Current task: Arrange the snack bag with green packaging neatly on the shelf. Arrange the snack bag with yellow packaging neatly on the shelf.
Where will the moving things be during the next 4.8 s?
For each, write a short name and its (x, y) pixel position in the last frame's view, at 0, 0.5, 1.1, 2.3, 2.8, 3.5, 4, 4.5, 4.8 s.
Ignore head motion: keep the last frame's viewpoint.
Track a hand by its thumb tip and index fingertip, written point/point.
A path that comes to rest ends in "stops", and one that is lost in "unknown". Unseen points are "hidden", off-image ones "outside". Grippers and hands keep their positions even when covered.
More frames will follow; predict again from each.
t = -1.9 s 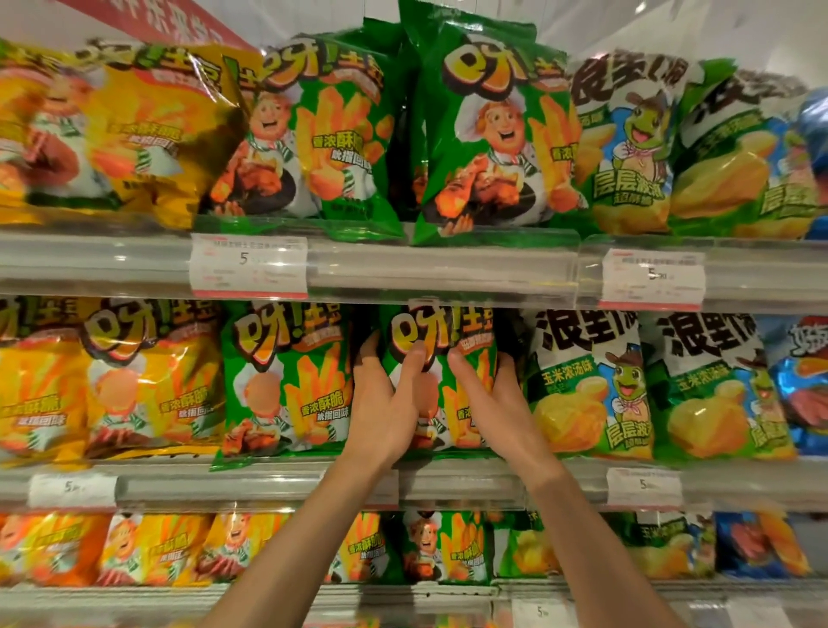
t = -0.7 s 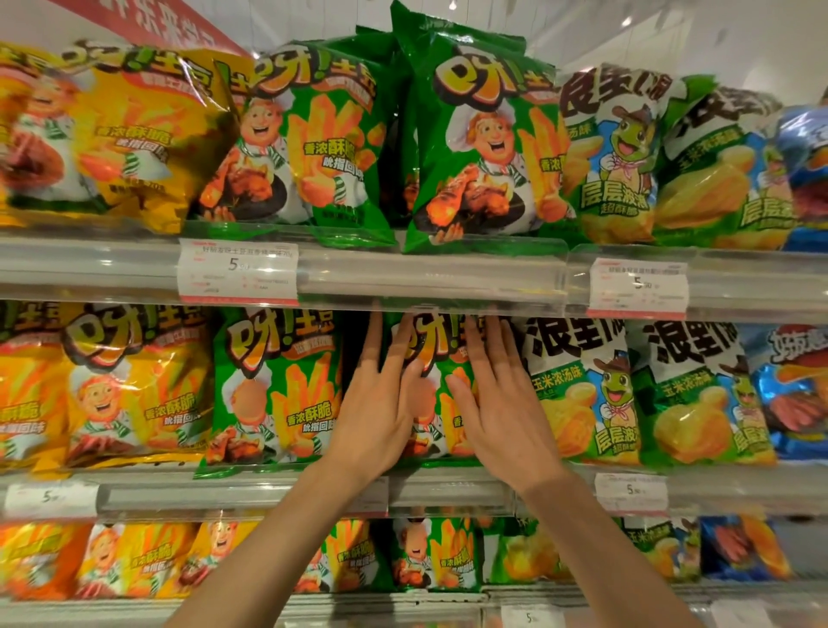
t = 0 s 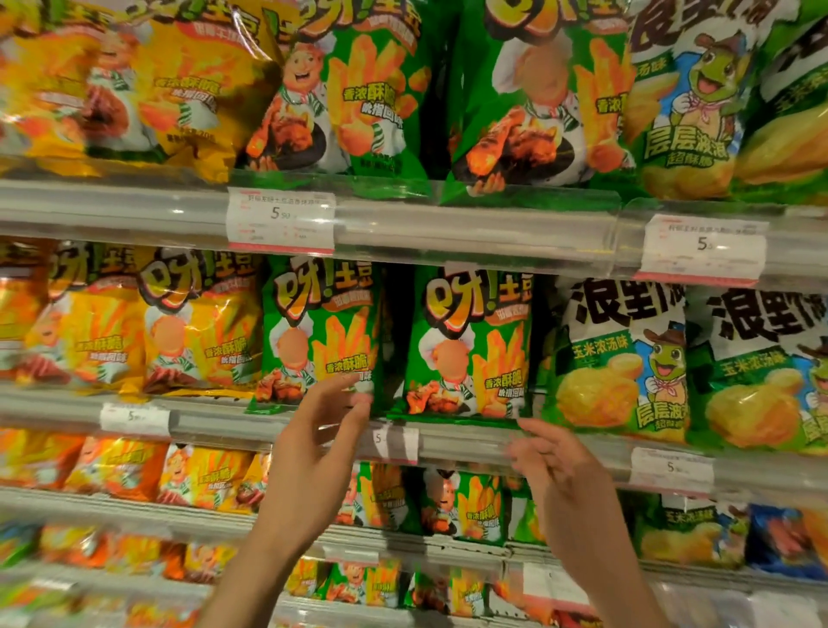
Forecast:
green potato snack bag: (321, 333) (321, 333) (327, 333) (341, 341) (327, 335) (345, 337) stops
left hand: (363, 405)/(363, 379) (252, 376)/(260, 358) (297, 321)/(270, 278) (303, 277)/(284, 265) (312, 321)/(268, 263) (353, 347)/(297, 274) (252, 375)/(248, 336) (80, 393)/(90, 376) (42, 381)/(54, 356)
right hand: (514, 446)/(512, 427) (384, 431)/(379, 416) (327, 296)/(380, 289) (358, 284)/(389, 294) (362, 318)/(389, 287) (409, 361)/(456, 305) (361, 406)/(362, 392) (245, 440)/(231, 443) (185, 418)/(190, 409)

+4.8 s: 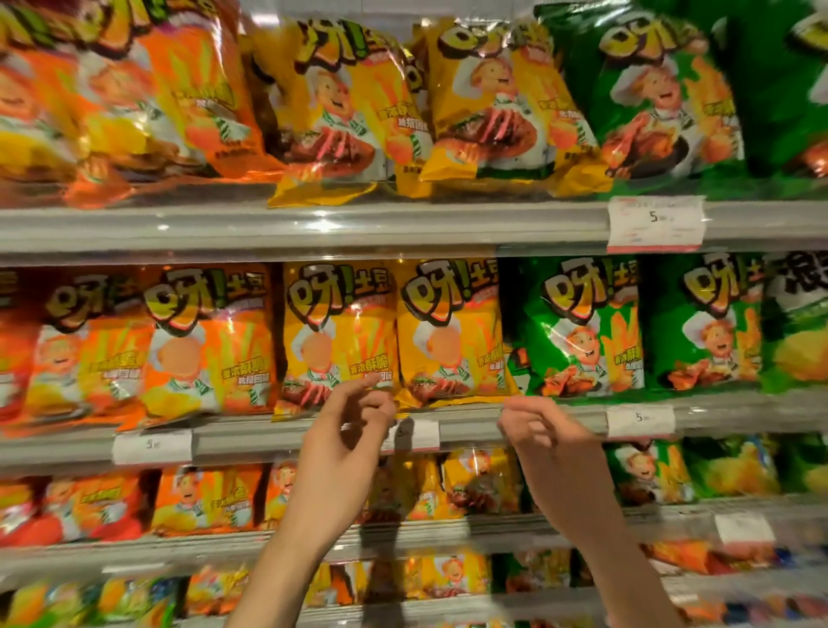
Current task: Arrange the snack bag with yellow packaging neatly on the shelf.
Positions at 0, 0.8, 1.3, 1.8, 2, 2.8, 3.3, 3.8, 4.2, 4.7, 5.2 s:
left hand: (384, 404)/(384, 378) (446, 289)/(402, 285) (437, 289)/(395, 280) (456, 311)/(426, 282) (469, 313)/(430, 276) (423, 374)/(403, 335) (270, 391)/(270, 370) (319, 308)/(285, 287) (327, 298)/(294, 286) (322, 299)/(281, 278) (346, 322)/(314, 290)
right hand: (508, 421)/(503, 413) (495, 313)/(509, 292) (481, 297)/(505, 297) (516, 316)/(523, 284) (541, 327)/(566, 292) (540, 378)/(538, 354) (441, 431)/(443, 416) (353, 300)/(396, 289) (354, 301)/(397, 287) (359, 305)/(401, 287) (424, 344)/(458, 309)

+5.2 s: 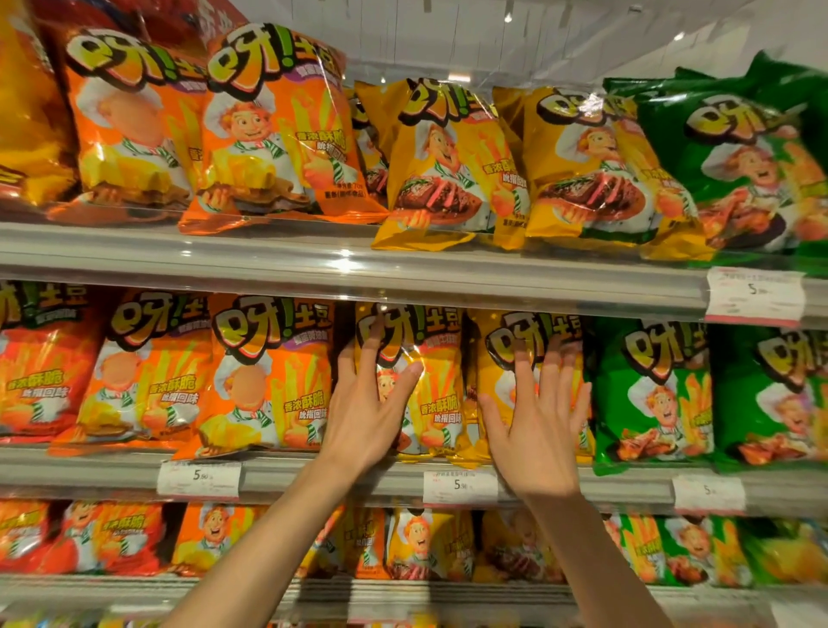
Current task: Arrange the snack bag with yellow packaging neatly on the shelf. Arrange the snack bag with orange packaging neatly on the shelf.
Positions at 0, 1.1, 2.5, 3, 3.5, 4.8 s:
orange potato snack bag: (267, 374) (267, 374) (285, 374) stops
left hand: (416, 364)/(380, 326) (222, 455)/(233, 428) (273, 322)/(261, 333) (269, 332)/(255, 308) (269, 340)/(249, 310) (62, 451)/(77, 429)
right hand: (488, 392)/(521, 358) (416, 509)/(411, 499) (306, 339)/(355, 341) (314, 348)/(330, 315) (325, 373)/(324, 367) (283, 469)/(276, 469)

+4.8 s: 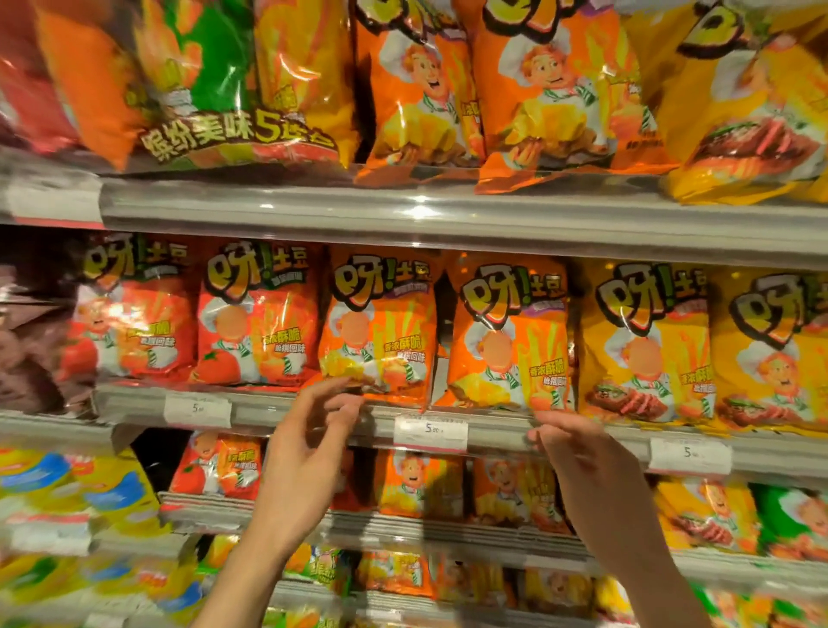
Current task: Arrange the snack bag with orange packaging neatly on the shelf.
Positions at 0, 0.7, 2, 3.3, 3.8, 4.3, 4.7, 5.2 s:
red tomato-flavor snack bag: (257, 315) (257, 315) (257, 315) (257, 315) (257, 315) (257, 315) (253, 317) (276, 320)
left hand: (354, 401)/(357, 381) (367, 303)/(323, 280) (360, 292)/(344, 262) (365, 339)/(348, 288) (205, 386)/(215, 367) (173, 353)/(176, 328) (224, 300)/(208, 263) (245, 284)/(228, 273)
right hand: (543, 427)/(531, 427) (394, 295)/(441, 290) (399, 304)/(422, 272) (463, 355)/(478, 330) (379, 437)/(371, 429) (328, 384)/(319, 373) (261, 304)/(312, 275) (277, 279)/(334, 280)

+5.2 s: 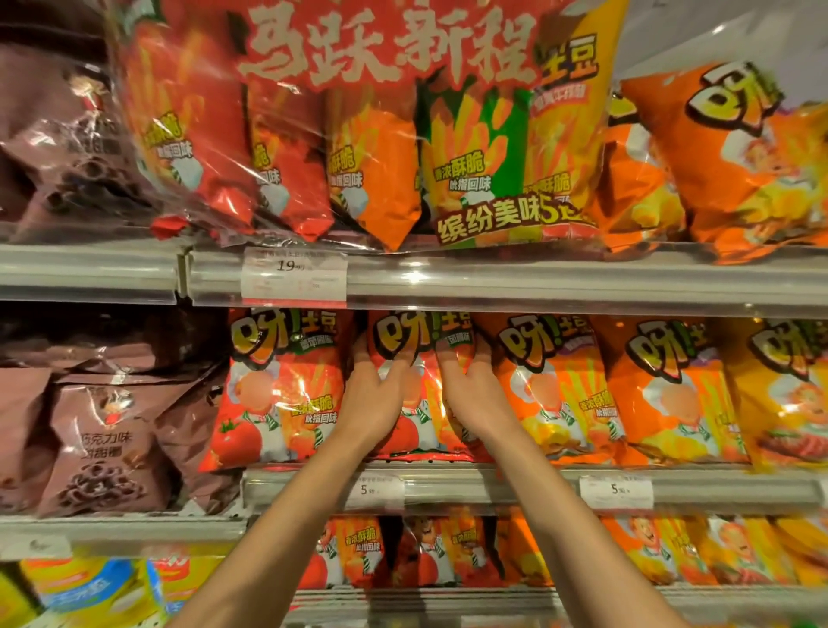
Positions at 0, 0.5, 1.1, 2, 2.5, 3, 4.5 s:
red tomato-flavor snack bag: (281, 387) (281, 387) (281, 387) (281, 387) (287, 383) (302, 382) (303, 386)
left hand: (406, 350)/(365, 338) (402, 351)/(375, 314) (423, 366)/(394, 322) (190, 446)/(190, 423) (255, 371)/(241, 330) (262, 359)/(231, 317) (304, 394)/(292, 345)
right hand: (442, 344)/(475, 340) (451, 355)/(478, 331) (461, 372)/(470, 344) (428, 490)/(420, 479) (288, 366)/(335, 338) (303, 354)/(366, 333) (368, 402)/(407, 361)

